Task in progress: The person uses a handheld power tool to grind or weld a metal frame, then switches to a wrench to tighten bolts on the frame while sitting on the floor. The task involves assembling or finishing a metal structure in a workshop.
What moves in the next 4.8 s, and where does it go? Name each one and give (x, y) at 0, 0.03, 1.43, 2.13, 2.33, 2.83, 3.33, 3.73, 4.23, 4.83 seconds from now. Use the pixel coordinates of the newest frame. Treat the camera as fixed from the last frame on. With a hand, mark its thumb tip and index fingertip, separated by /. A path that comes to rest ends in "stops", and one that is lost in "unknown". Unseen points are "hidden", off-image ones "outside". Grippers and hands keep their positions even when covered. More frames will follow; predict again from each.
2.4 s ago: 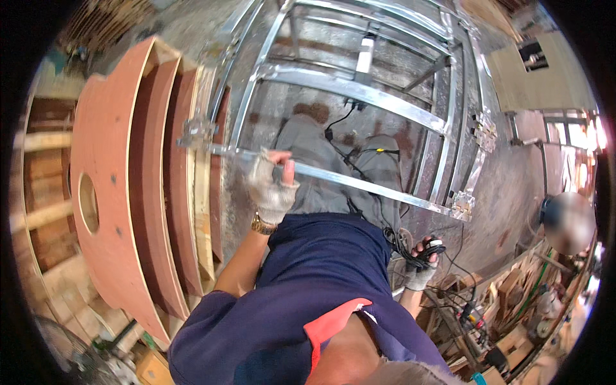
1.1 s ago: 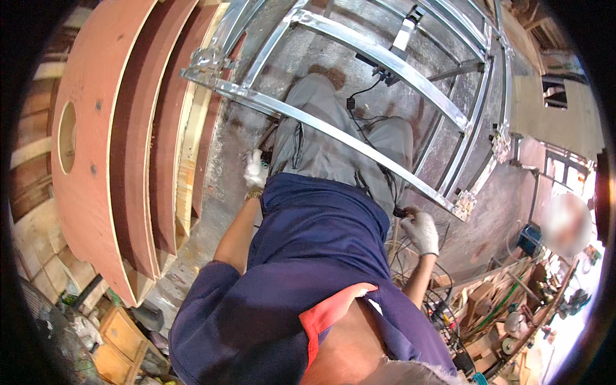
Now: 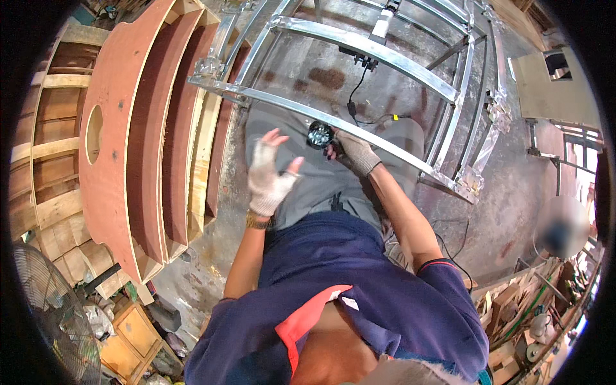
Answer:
small black cup of nuts: (320, 135) (321, 128) (314, 103) (305, 105) stops
small steel nut: hidden hidden hidden hidden hidden hidden hidden hidden (342, 108) (382, 62)
left hand: (300, 160)/(284, 138) (289, 157)/(272, 138) (314, 105)/(314, 97) (300, 104)/(303, 99) (302, 103)/(303, 97) (327, 113)/(327, 114) (328, 108)/(329, 110) (341, 123)/(344, 126) (323, 113)/(328, 113) (291, 130)/(294, 133)
right hand: (332, 127)/(326, 133) (332, 122)/(327, 127) (331, 98)/(329, 98) (311, 106)/(311, 101) (316, 125)/(316, 120) (334, 212)/(357, 192) (443, 233)/(447, 232) (376, 164)/(385, 152) (344, 108)/(348, 101) (382, 68)/(384, 60)

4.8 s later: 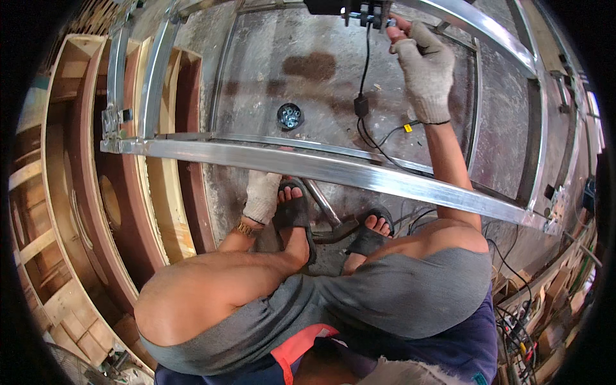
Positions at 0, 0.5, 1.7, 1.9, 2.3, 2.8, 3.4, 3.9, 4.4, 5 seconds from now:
left hand: (279, 160)/(285, 161) (260, 166)/(260, 165) (269, 189)/(263, 182) (252, 184)/(255, 179) (270, 189)/(267, 186) (274, 179)/(266, 175) unknown
right hand: (394, 32)/(392, 18) (411, 26)/(404, 13) (398, 32)/(397, 20) (398, 33)/(395, 19) (399, 31)/(399, 19) (396, 29)/(397, 19) (396, 29)/(398, 22) (397, 17)/(396, 40) (396, 31)/(401, 29) (396, 28)/(404, 36)

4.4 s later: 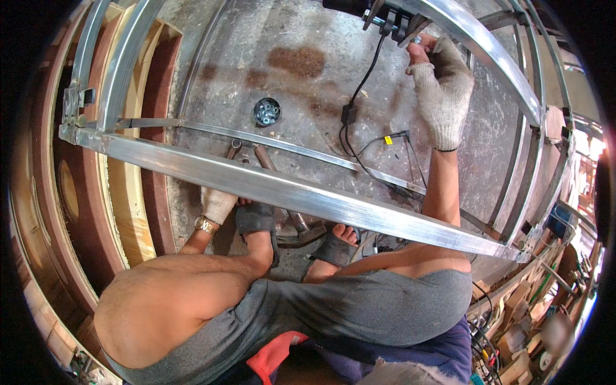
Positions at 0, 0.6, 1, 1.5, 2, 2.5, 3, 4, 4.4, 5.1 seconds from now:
silver combination wrench: (245, 161) (245, 161) (245, 161) (245, 161) (245, 161) (245, 161) (245, 161) (291, 157) (309, 157) (324, 171)
left hand: (238, 184)/(227, 182) (240, 184)/(232, 173) (235, 186)/(227, 177) (238, 195)/(240, 188) (226, 190)/(232, 183) (224, 191)/(229, 184) (228, 194)/(231, 188) (245, 178)/(241, 167) (257, 162)/(251, 151) (241, 141)/(233, 124)
right hand: (410, 46)/(414, 45) (412, 43)/(414, 51) (418, 41)/(409, 56) (415, 40)/(408, 54) (414, 43)/(417, 47) (412, 38)/(408, 54) (419, 34)/(408, 56) (366, 97)/(366, 116) (302, 179)/(302, 172) (318, 185)/(317, 191)

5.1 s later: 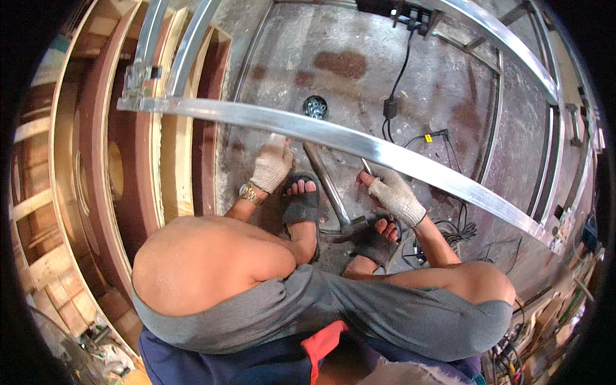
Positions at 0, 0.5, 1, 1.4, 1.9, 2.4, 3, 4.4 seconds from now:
silver combination wrench: (275, 141) (345, 67) (378, 36) (354, 58) (352, 71) (351, 80) (354, 72) (363, 71)
silver combination wrench: (368, 168) (385, 163) (440, 131) (450, 78) (435, 50) (423, 44) (430, 55) (425, 45)
left hand: (289, 136)/(282, 121) (357, 25)/(365, 29) (388, 23)/(380, 11) (386, 23)/(389, 26) (385, 34)/(389, 35) (389, 32)/(392, 30) (384, 40)/(379, 24) (391, 40)/(387, 24)
right hand: (362, 177)/(361, 184) (386, 168)/(381, 168) (440, 143)/(439, 126) (455, 97)/(454, 73) (440, 61)/(440, 43) (431, 49)/(430, 28) (435, 63)/(436, 50) (429, 49)/(434, 26)

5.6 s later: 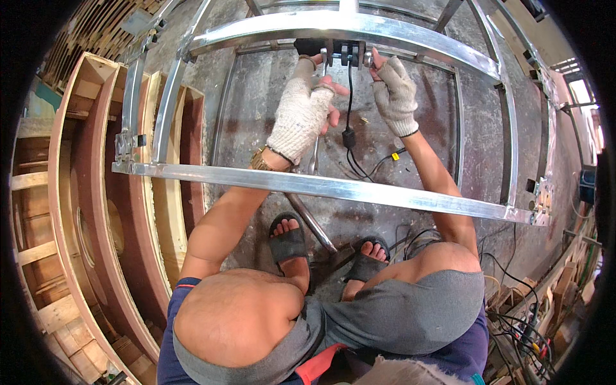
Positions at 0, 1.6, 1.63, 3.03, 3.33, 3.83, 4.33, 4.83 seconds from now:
silver combination wrench: (372, 65) (372, 76) (371, 79) hidden hidden (377, 80) (368, 70) (366, 116)
left hand: (333, 78)/(323, 59) (334, 86)/(326, 66) (333, 87)/(326, 68) (328, 85)/(324, 71) (326, 85)/(325, 72) (326, 81)/(324, 66) (327, 84)/(325, 71) (328, 84)/(321, 70)
right hand: (376, 78)/(369, 51) (367, 89)/(368, 65) (367, 92)/(369, 68) (388, 13)/(390, 15) (366, 23)/(370, 23) (370, 74)/(373, 73) (364, 72)/(368, 65) (370, 81)/(354, 88)

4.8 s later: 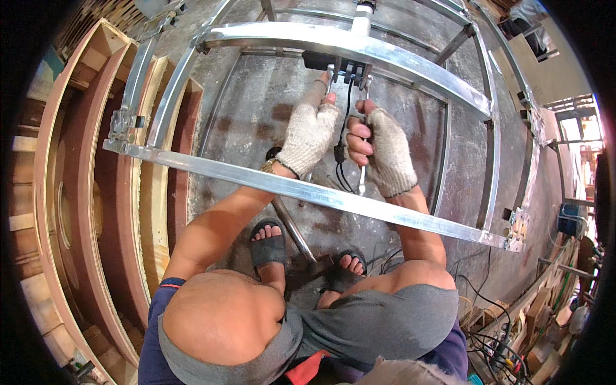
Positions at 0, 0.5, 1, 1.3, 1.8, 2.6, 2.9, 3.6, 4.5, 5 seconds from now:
silver combination wrench: (320, 120) (314, 125) (313, 126) (313, 126) (316, 120) (331, 125) (333, 129) (321, 126) (318, 123) (319, 121)
silver combination wrench: (365, 135) (399, 125) (395, 37) (393, 68) (385, 126) (377, 98) (372, 146) (372, 89) (371, 91) (379, 86)
left hand: (332, 99)/(327, 84) (331, 97)/(327, 78) (328, 103)/(322, 86) (329, 99)/(324, 80) (331, 96)/(330, 80) (343, 104)/(336, 78) (344, 108)/(336, 81) (337, 100)/(330, 76) stops
right hand: (374, 103)/(357, 107) (401, 95)/(393, 110) (391, 25)/(376, 36) (409, 66)/(397, 69) (384, 126)/(379, 119) (368, 104)/(368, 100) (374, 106)/(370, 124) (369, 94)/(370, 91) (371, 97)/(369, 73) (382, 101)/(379, 71)

